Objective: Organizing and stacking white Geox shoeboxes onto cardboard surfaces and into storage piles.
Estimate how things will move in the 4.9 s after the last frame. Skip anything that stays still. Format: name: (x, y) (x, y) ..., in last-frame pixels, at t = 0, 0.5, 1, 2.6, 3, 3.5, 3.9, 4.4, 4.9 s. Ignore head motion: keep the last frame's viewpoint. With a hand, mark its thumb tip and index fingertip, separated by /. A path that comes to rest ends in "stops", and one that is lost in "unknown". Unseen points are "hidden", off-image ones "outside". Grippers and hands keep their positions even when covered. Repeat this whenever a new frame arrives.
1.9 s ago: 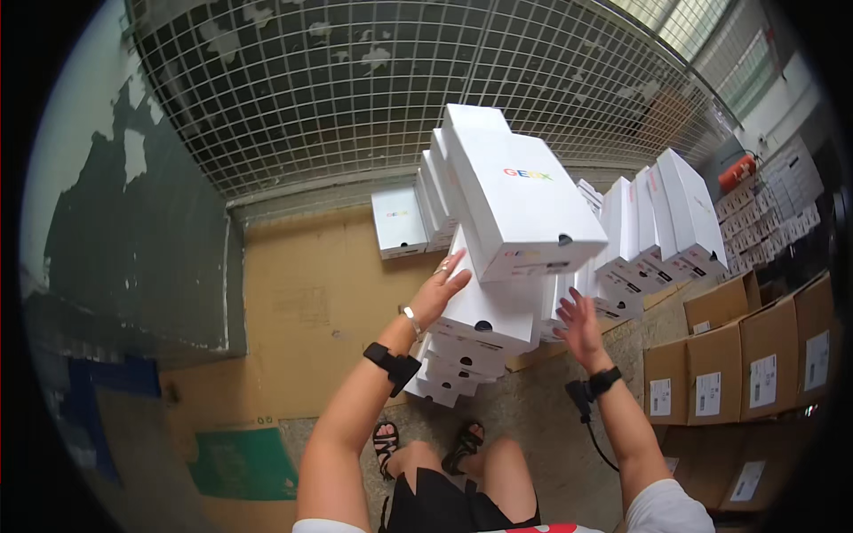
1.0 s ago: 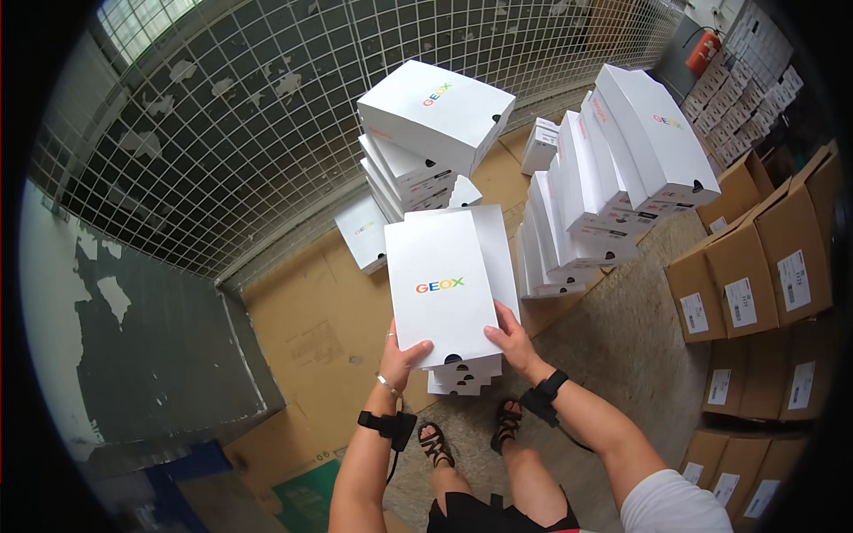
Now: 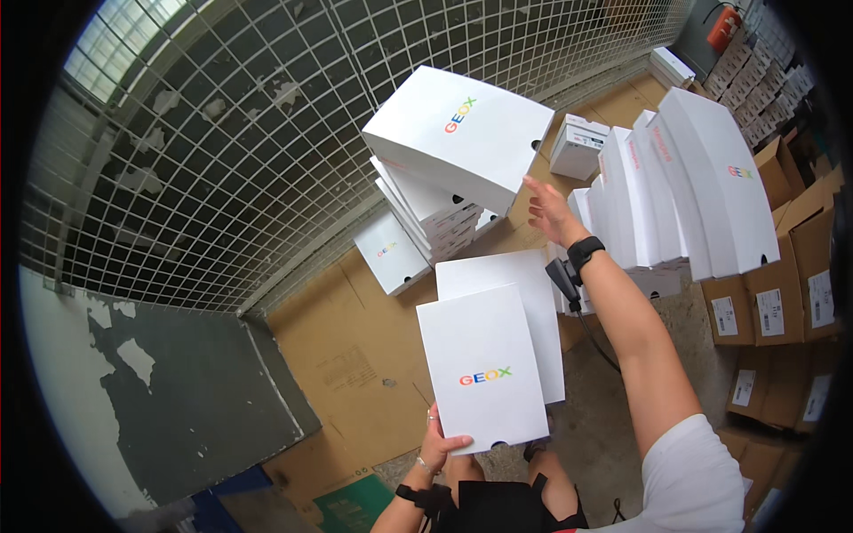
white Geox shoebox: (482, 372) (489, 383) hidden (486, 304) (497, 327) (520, 374) (372, 378) (322, 346) (317, 346)
white Geox shoebox: (458, 133) (463, 152) (600, 383) (592, 441) stops
left hand: (472, 440)/(449, 399) (470, 445)/(451, 403) (434, 423)/(437, 407) (443, 356)/(452, 350) (455, 384)/(443, 367) (498, 446)/(468, 404) (360, 438)/(355, 416) (313, 387)/(309, 375) (305, 380)/(300, 370)
right hand: (524, 185)/(528, 191) (545, 193)/(518, 194) (677, 482)/(636, 467) (558, 315)/(546, 303) (567, 346)/(552, 334) (573, 399)/(561, 385) (545, 369)/(557, 337) (552, 371)/(562, 337) (559, 364)/(571, 334)

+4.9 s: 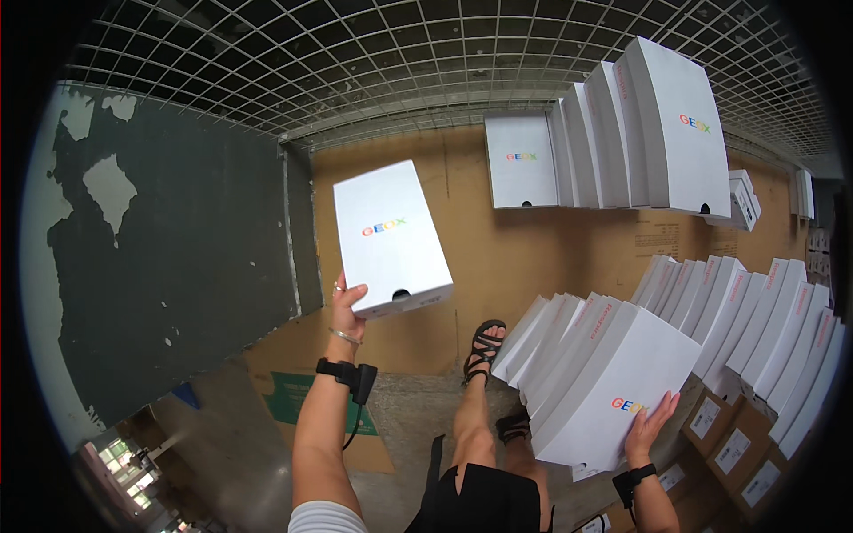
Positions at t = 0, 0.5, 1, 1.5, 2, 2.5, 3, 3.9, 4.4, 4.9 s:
white Geox shoebox: (391, 237) (360, 187) stops
white Geox shoebox: (620, 386) (620, 386) (620, 393) (628, 400) (604, 394) (615, 398) (629, 404) (670, 481) (652, 444) (632, 419)
white Geox shoebox: hidden hidden (561, 358) (566, 400) (569, 442) (580, 452) (585, 460) (627, 490) (641, 452) (674, 442)
left hand: (362, 288)/(355, 264) (392, 294)/(372, 282) (558, 387)/(550, 354) (553, 400)/(551, 393) (545, 383)/(547, 381) (566, 349)/(578, 361) (599, 376)/(597, 373) (637, 528)/(638, 484) (580, 488)/(633, 443) (619, 467)/(668, 432)
right hand: (645, 411)/(670, 392) (648, 413)/(674, 395) (650, 407)/(638, 399) (649, 421)/(629, 416) (652, 402)/(632, 394) (649, 408)/(635, 400) (664, 423)/(648, 414) (670, 519)/(655, 501) (662, 481)/(653, 470) (629, 450)/(629, 450)

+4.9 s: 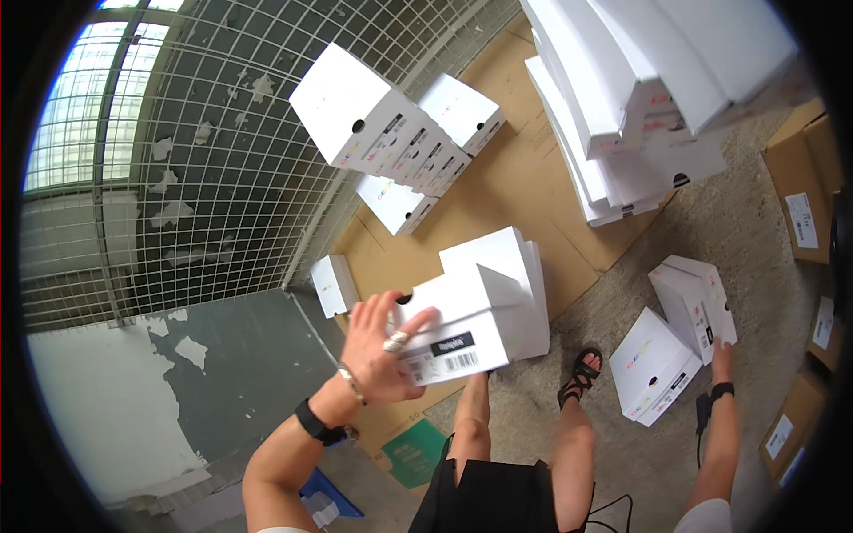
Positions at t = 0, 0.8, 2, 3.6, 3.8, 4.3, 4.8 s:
white Geox shoebox: (453, 324) (312, 96) hidden hidden hidden hidden hidden
pair of white Geox shoeboxes: (496, 264) (496, 264) (493, 279) (318, 68) (323, 69) (333, 44) (354, 32)
white Geox shoebox: hidden hidden (489, 346) (430, 219) stops
left hand: (412, 379)/(432, 316) (332, 154)/(341, 123) (453, 306)/(472, 315) (229, 150)/(266, 126) (225, 152)/(267, 136) (235, 130)/(271, 116) (317, 152)/(345, 154)
right hand: (714, 341)/(718, 341) (602, 361)/(606, 356) (530, 273)/(522, 288) (369, 72)/(360, 44) (380, 67)/(358, 42) (392, 39)/(375, 24) (387, 94)/(395, 90)

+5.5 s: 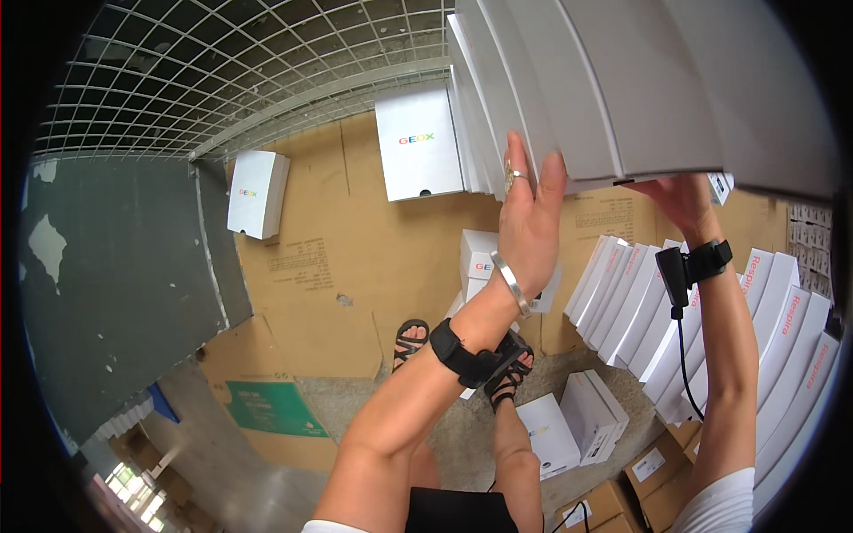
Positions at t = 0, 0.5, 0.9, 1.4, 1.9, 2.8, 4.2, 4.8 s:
white Geox shoebox: (490, 269) (490, 269) (490, 269) (490, 269) (490, 269) (490, 269) (462, 306) hidden
left hand: (572, 169)/(508, 133) (540, 184)/(488, 137) (539, 202)/(481, 128) (538, 179)/(494, 105) (525, 183)/(495, 116) (485, 184)/(469, 141) (416, 363)/(406, 329) unknown
right hand: (666, 150)/(645, 145) (673, 186)/(663, 171) (646, 190)/(635, 179) (650, 145)/(619, 141) (607, 194)/(604, 166) (539, 176)/(530, 166) (525, 350)/(509, 343) unknown

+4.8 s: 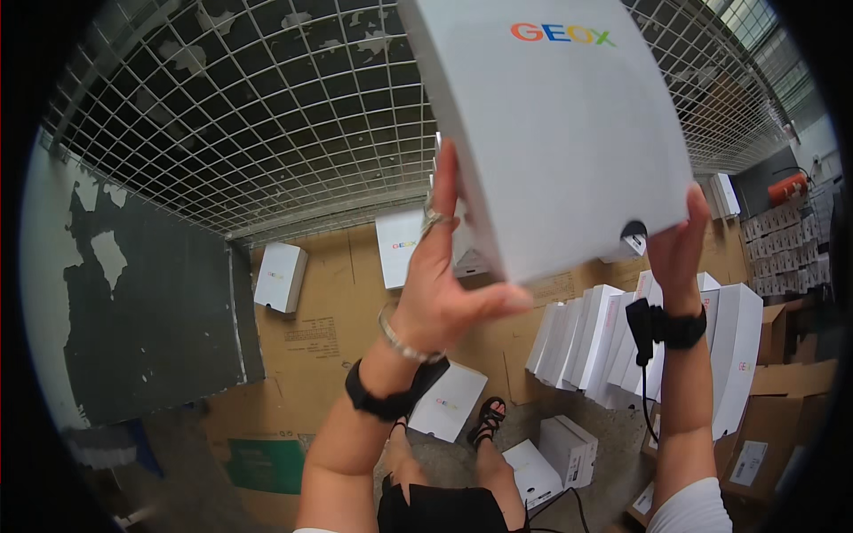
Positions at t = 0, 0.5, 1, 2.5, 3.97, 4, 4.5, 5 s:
white Geox shoebox: (560, 127) (561, 190) (561, 190) (561, 190) (561, 190) (561, 190) hidden hidden
white Geox shoebox: (448, 401) (448, 401) (447, 394) (607, 38) (610, 30) (610, 30) hidden hidden
white Geox shoebox: (736, 357) (736, 357) (736, 357) (736, 357) (630, 367) (605, 376) (271, 363) (234, 298)
left hand: (524, 286)/(440, 151) (461, 270)/(426, 226) (430, 401)/(411, 386) (461, 105)/(471, 82) (612, 435)/(600, 409) (576, 447)/(570, 418) (246, 404)/(258, 393) (219, 327)/(215, 318)
right hand: (693, 191)/(654, 173) (620, 257)/(609, 249) (457, 410)/(461, 414) (726, 111)/(661, 106) (693, 397)/(669, 398) (669, 410)/(649, 400) (301, 392)/(307, 381) (293, 299)/(309, 296)

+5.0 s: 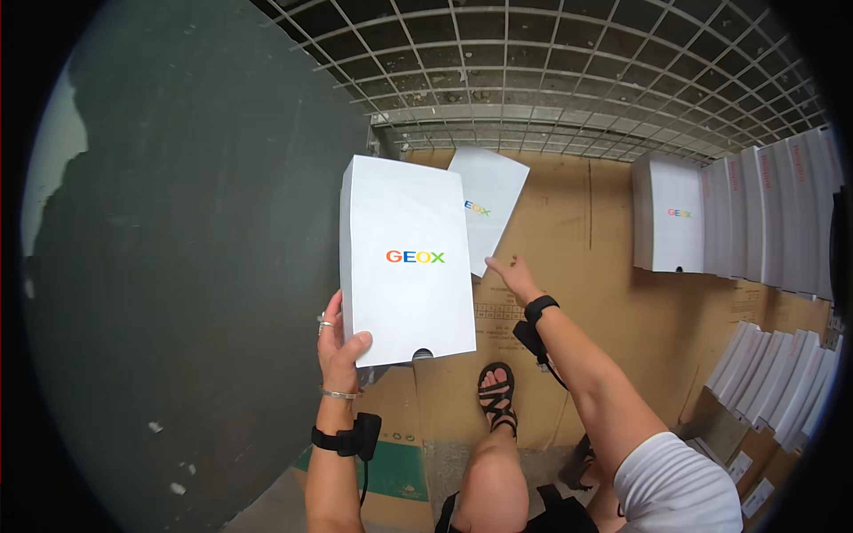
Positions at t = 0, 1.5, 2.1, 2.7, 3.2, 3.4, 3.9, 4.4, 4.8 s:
white Geox shoebox: (408, 260) (421, 196) stops
white Geox shoebox: hidden hidden hidden hidden (767, 457) (741, 454) (679, 336) (594, 255) (506, 193)
white Geox shoebox: hidden hidden hidden hidden (767, 377) (736, 358) (610, 214) (595, 219) (586, 222)
left hand: (369, 335)/(345, 296) (548, 260)/(542, 232) unknown
right hand: (490, 260)/(507, 257) (705, 379)/(705, 372) unknown

